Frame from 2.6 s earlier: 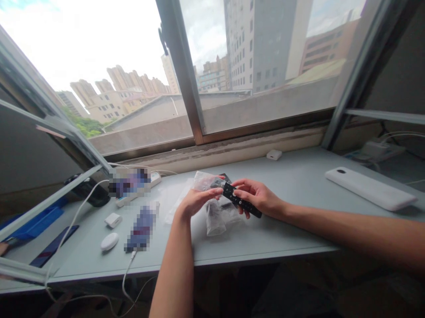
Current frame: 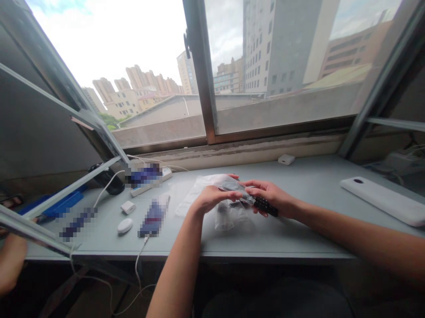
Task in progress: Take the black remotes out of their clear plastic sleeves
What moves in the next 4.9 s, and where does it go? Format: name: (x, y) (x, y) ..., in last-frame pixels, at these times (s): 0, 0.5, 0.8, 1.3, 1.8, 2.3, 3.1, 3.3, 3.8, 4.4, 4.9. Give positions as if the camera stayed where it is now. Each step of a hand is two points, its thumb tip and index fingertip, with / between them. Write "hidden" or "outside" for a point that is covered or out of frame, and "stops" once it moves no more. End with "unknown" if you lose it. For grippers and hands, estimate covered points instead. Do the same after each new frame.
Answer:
black remote control: (252, 199) (250, 198) (252, 198) (248, 190) (248, 191) (245, 190) (240, 183) (240, 183) (240, 184) (239, 182) (234, 180)
clear plastic sleeve: (227, 185) (225, 184) (228, 183) (225, 180) (230, 182) (231, 182) (226, 177) (231, 180) stops
left hand: (242, 195)/(240, 180) (248, 201)/(247, 191) (245, 197)/(243, 179) (241, 188)/(239, 179) (243, 193)/(241, 178) (243, 192)/(242, 182) (237, 181)/(236, 172) (243, 189)/(242, 178) (242, 187)/(237, 176) (238, 181)/(234, 173) (237, 179)/(234, 172)
right hand: (243, 189)/(236, 187) (244, 186)/(239, 189) (245, 185)/(241, 190) (248, 182)/(247, 191) (247, 183)/(243, 191) (247, 182)/(243, 190) (251, 176)/(257, 190) (251, 176)/(248, 185) (250, 176)/(253, 187) (252, 173)/(259, 186) (250, 176)/(256, 184)

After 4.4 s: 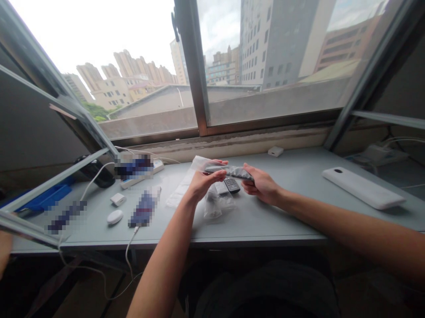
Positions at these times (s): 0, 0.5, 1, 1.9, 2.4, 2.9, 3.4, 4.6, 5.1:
black remote control: (228, 173) (223, 171) (218, 166) (219, 169) (218, 169) (215, 168) (208, 164) (227, 169) (241, 174)
clear plastic sleeve: (223, 171) (221, 170) (221, 166) (225, 171) (223, 172) (223, 172) (217, 166) (224, 150) (246, 174)
left hand: (227, 172)/(224, 164) (226, 170)/(224, 163) (218, 165)/(215, 158) (223, 170)/(222, 161) (223, 170)/(221, 160) (225, 171)/(226, 162) (208, 159)/(206, 158) (220, 164)/(221, 168) (220, 174)/(222, 174)
right hand: (241, 164)/(248, 177) (239, 167)/(245, 175) (242, 163)/(244, 174) (243, 162)/(245, 178) (240, 169)/(245, 180) (238, 173)/(244, 184) (236, 176)/(236, 184) (235, 178)/(230, 164) (243, 175)/(240, 167)

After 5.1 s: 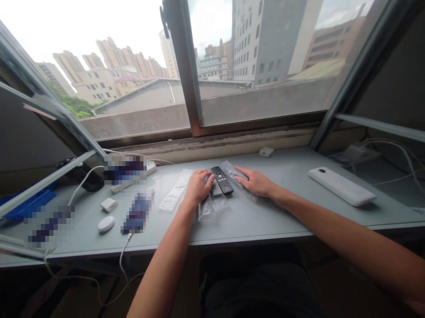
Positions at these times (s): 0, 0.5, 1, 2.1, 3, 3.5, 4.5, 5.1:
clear plastic sleeve: (238, 180) (239, 190) (243, 208) stops
clear plastic sleeve: (175, 192) (175, 192) (175, 192) (188, 175) (201, 157) (199, 162) (203, 168) (203, 169)
left hand: (214, 175)/(215, 175) (215, 180)/(216, 176) (215, 173)/(216, 172) (191, 162)/(191, 162) (186, 158)/(190, 152) (186, 152)/(199, 155) (201, 161)/(201, 160) (206, 163)/(205, 162)
right hand: (235, 176)/(232, 167) (231, 178)/(239, 183) (230, 176)/(233, 174) (222, 186)/(215, 171) (217, 191)/(207, 175) (217, 187)/(210, 169) (220, 184)/(212, 174) (219, 188)/(210, 174)

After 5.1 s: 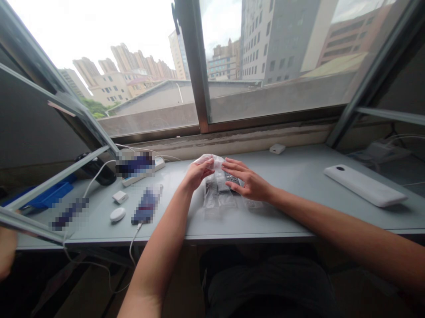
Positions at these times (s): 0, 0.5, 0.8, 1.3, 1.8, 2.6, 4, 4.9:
clear plastic sleeve: (212, 163) (212, 162) (214, 161) (221, 157) (222, 159) (226, 161) (209, 166) (202, 160)
left hand: (215, 159)/(213, 158) (217, 158)/(217, 158) (222, 163)/(223, 159) (219, 158)/(223, 159) (216, 157)/(221, 156) (215, 156)/(219, 157) (185, 151)/(190, 147) (202, 149)/(206, 151)
right hand: (227, 184)/(219, 169) (227, 184)/(218, 170) (225, 188)/(216, 173) (227, 183)/(218, 164) (226, 186)/(220, 159) (226, 186)/(219, 161) (226, 198)/(214, 172) (230, 182)/(223, 161)

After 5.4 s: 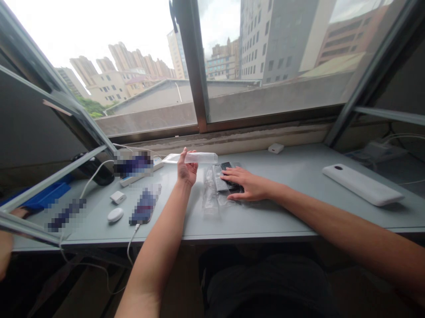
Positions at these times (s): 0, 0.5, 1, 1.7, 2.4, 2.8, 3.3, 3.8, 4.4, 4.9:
black remote control: (229, 175) (230, 177) (233, 171) (233, 166) (242, 159) (243, 156) (245, 154) (248, 157) (245, 163) (247, 162)
right hand: (229, 200)/(219, 179) (231, 197)/(221, 177) (229, 175)/(222, 167) (235, 162)/(233, 159) (242, 162)/(238, 161) (243, 152)/(240, 157) (250, 148)/(241, 154) (253, 149)/(241, 152) (247, 152)/(234, 158) (247, 153)/(240, 158)

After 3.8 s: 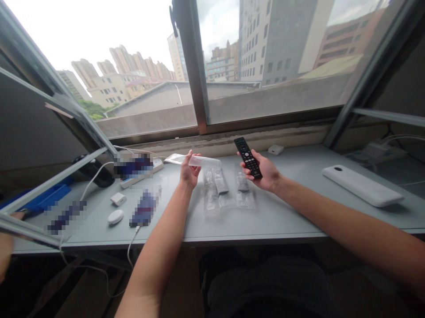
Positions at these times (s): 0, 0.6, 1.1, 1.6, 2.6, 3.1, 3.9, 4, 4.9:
black remote control: (248, 158) (245, 165) (247, 163) (244, 163) (241, 157) (242, 158) (238, 161) (240, 158) (246, 159)
right hand: (252, 150)/(241, 154) (247, 153)/(234, 160) (247, 154)/(240, 159) (243, 155)/(239, 160) (244, 153)/(237, 157) (239, 164)/(239, 156) (234, 170)/(234, 153) (235, 166)/(234, 150) (245, 154)/(242, 156)

